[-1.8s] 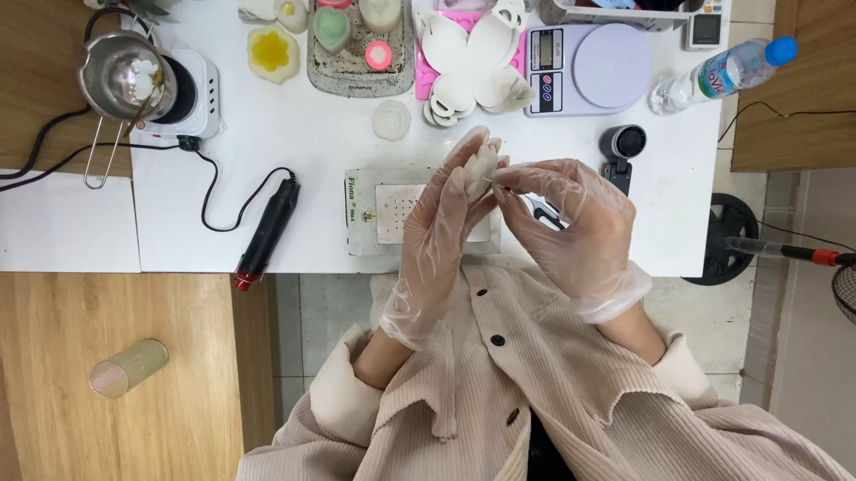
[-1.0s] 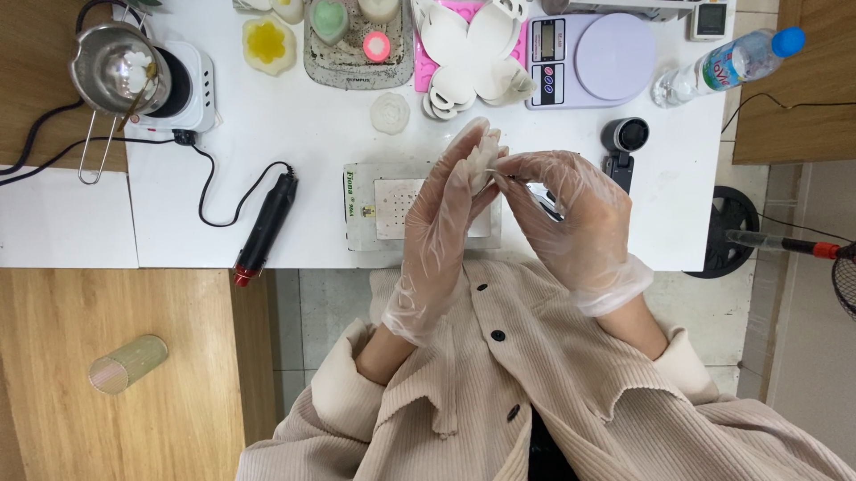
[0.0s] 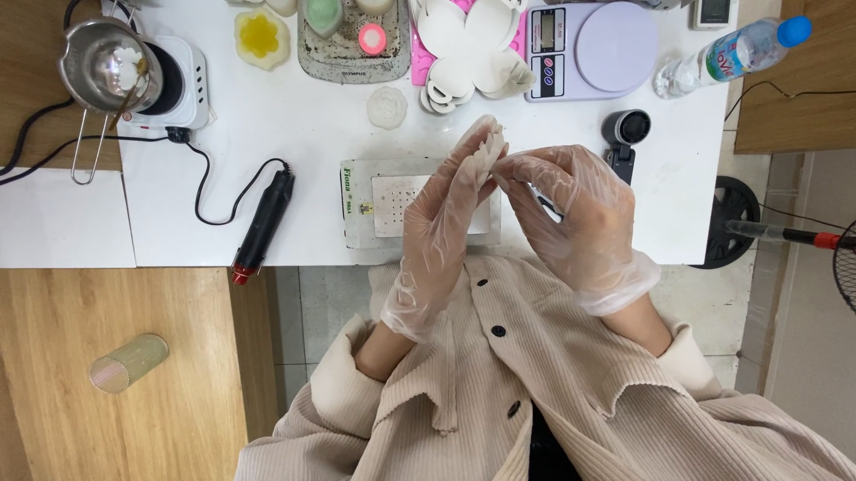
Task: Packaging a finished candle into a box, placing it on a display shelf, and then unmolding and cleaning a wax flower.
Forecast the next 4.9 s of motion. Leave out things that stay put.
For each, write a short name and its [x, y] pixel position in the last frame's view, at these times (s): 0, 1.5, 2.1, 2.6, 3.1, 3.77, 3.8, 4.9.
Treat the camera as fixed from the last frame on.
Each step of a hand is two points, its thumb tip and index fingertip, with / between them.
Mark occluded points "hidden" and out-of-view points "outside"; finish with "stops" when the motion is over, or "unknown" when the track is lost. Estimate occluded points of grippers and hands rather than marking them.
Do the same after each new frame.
white flower-shaped wax candle: [487, 156] [500, 176] [511, 181] [502, 195] [482, 185] [455, 181] [454, 181] [438, 181]
left hand: [468, 173]/[483, 126] [458, 171]/[501, 145] [481, 189]/[511, 163] [462, 178]/[481, 130] [463, 183]/[473, 149] [451, 188]/[455, 163] [450, 188]/[454, 164] [436, 185]/[436, 160]
right hand: [506, 184]/[506, 161] [507, 197]/[542, 153] [507, 199]/[523, 155] [500, 209]/[524, 182] [501, 211]/[517, 162] [472, 200]/[470, 180] [470, 202]/[469, 181] [451, 214]/[446, 197]

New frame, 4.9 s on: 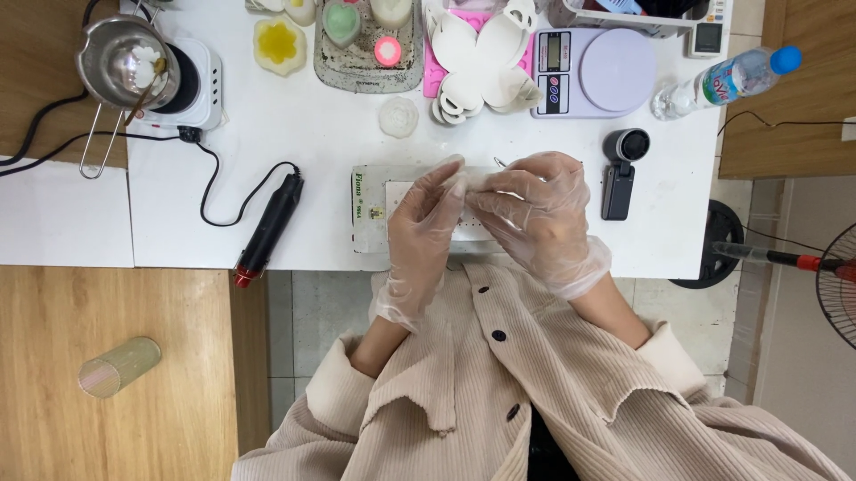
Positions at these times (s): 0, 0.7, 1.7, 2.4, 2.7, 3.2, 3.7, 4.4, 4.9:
white flower-shaped wax candle: [463, 184] [470, 190] [483, 153] [485, 61] [482, 66] [474, 48] [463, 173] [455, 206] [466, 204]
left hand: [460, 189]/[458, 165] [479, 212]/[473, 165] [501, 181]/[464, 116] [428, 148]/[397, 107] [430, 141]/[400, 103] [423, 141]/[399, 106] [478, 190]/[471, 155] [469, 219]/[451, 180] [462, 211]/[460, 184]
right hand: [475, 217]/[473, 199] [482, 200]/[484, 182] [495, 157]/[504, 146] [485, 68]/[489, 58] [486, 72]/[487, 63] [488, 57]/[490, 45] [479, 185]/[474, 161] [472, 217]/[475, 199] [514, 176]/[512, 160]

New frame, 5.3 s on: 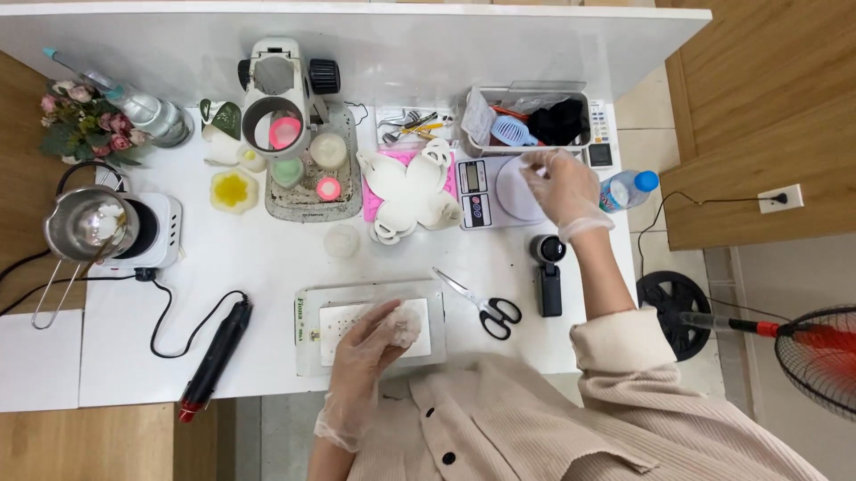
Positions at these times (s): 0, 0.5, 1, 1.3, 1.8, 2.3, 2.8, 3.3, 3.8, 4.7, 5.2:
white flower-shaped wax candle: [401, 325] [397, 335] [390, 338] [391, 344] [375, 323] stops
clear printed plastic bag: hidden hidden hidden [479, 115] [482, 152] [385, 274] [228, 425] [177, 423] [166, 427] [210, 407] [235, 395]
left hand: [392, 323]/[397, 304] [388, 339]/[381, 320] [384, 344]/[378, 327] [384, 345]/[379, 327] [370, 325]/[366, 307] [288, 366]/[314, 328] [158, 411]/[202, 357] [75, 452]/[135, 378] [97, 428]/[177, 358] [134, 393]/[180, 324] [149, 397]/[198, 335]
right hand: [523, 173]/[526, 165] [472, 102]/[494, 107] [465, 106]/[484, 107] [475, 105]/[484, 104] [491, 163]/[495, 162] [406, 327]/[406, 321] [289, 437]/[269, 428] [237, 436]/[253, 390] [200, 438]/[163, 444] [237, 468]/[206, 432] [256, 445]/[211, 397]

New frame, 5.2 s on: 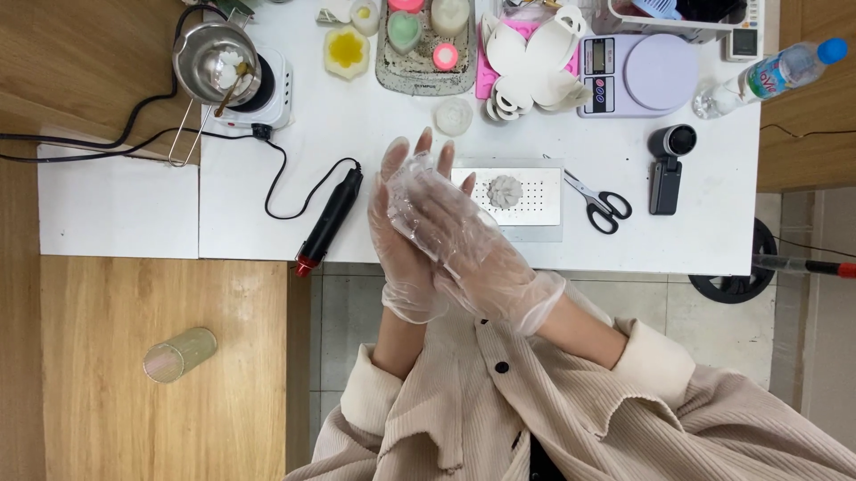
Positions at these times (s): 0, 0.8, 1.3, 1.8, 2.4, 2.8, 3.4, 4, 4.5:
white flower-shaped wax candle: [504, 191] [504, 191] [502, 195] [497, 202] [440, 205] [440, 199] [451, 187] [515, 188] [533, 192]
clear printed plastic bag: [431, 207] [405, 201] [408, 204] [409, 202] [427, 197] [437, 194] [459, 192] [522, 208] [547, 219]
left hand: [376, 182]/[402, 139] [350, 183]/[381, 156] [357, 187]/[385, 163] [361, 185]/[386, 161] [368, 183]/[394, 135] [374, 181]/[399, 134] [386, 163]/[432, 110] [439, 118]/[546, 80] [468, 119]/[585, 98]
right hand: [428, 270]/[402, 210] [514, 220]/[524, 160] [499, 215]/[510, 177] [498, 216]/[500, 185] [490, 224]/[471, 214] [483, 236]/[472, 210] [501, 259]/[481, 202] [569, 247]/[548, 217] [598, 233]/[573, 219]

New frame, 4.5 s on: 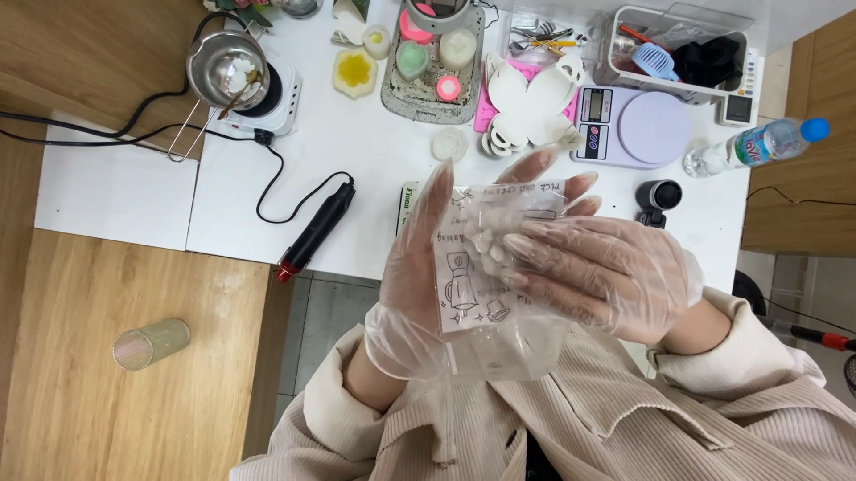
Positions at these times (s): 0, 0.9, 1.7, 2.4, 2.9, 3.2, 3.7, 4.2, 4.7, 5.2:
white flower-shaped wax candle: [492, 238] [515, 210] [510, 207] [506, 203] [513, 229] [512, 216] [480, 216] [456, 227] [422, 247] [381, 256]
clear printed plastic bag: [498, 267] [512, 252] [516, 270] [509, 222] [512, 230] [514, 219] [483, 218] [458, 230] [425, 249] [382, 257]
white petal-shaped folding paper box: [528, 107] [528, 107] [528, 107] [528, 107] [528, 107] [528, 107] [528, 107] [535, 100] [555, 91] [521, 189]
left hand: [432, 165]/[543, 159] [489, 223]/[488, 196] [483, 227]/[491, 233] [464, 207]/[492, 200] [482, 188]/[520, 186] [481, 191]/[504, 187] [450, 193]/[474, 186] [424, 214]/[442, 205] [390, 237]/[410, 222] [341, 247]/[370, 226]
right hand: [547, 286]/[521, 270] [550, 248]/[531, 236] [572, 253]/[554, 244] [497, 308]/[496, 269] [547, 213]/[548, 209] [551, 206]/[549, 200] [606, 107]/[613, 98] [573, 76]/[577, 60] [598, 61]/[603, 49] [568, 115]/[565, 102]

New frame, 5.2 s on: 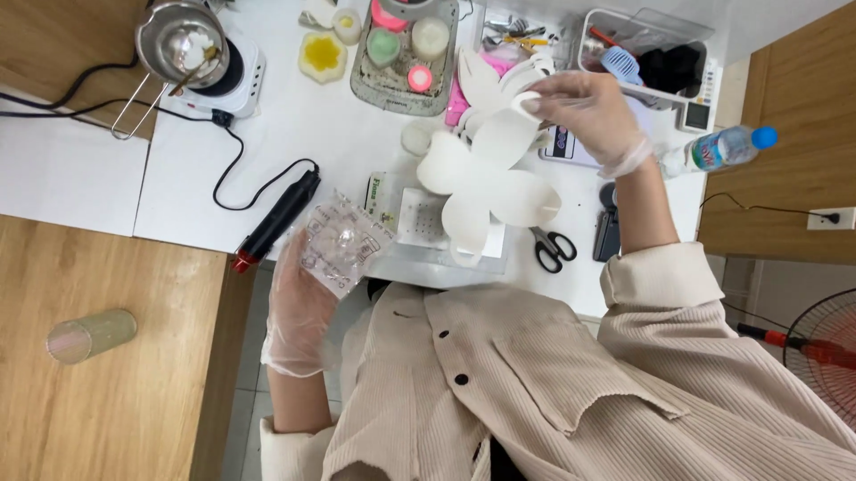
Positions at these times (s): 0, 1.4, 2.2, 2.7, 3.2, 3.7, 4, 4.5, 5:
white flower-shaped wax candle: [341, 242] [470, 206] [451, 204] [456, 201] [466, 203] [463, 202] [462, 207] stops
clear printed plastic bag: [342, 243] [471, 206] [451, 200] [456, 198] [468, 201] [466, 200] [464, 205] stops
white petal-shaped folding paper box: [486, 178] [461, 189] [448, 190] [454, 191] [461, 192] [463, 193] stops
left hand: [298, 231]/[330, 211] [460, 189]/[455, 182] [447, 226]/[426, 176] [451, 231]/[432, 176] [452, 237]/[439, 179] [452, 237]/[442, 180] [453, 238]/[441, 180] [405, 248]/[401, 239] [441, 248]/[442, 233]
right hand: [534, 105]/[532, 93] [497, 183]/[491, 153] [473, 214]/[487, 199] [474, 226]/[482, 203] [491, 216]/[504, 186] [480, 216]/[501, 197] [497, 206]/[504, 206] [500, 202]/[521, 183] [497, 183]/[500, 159]

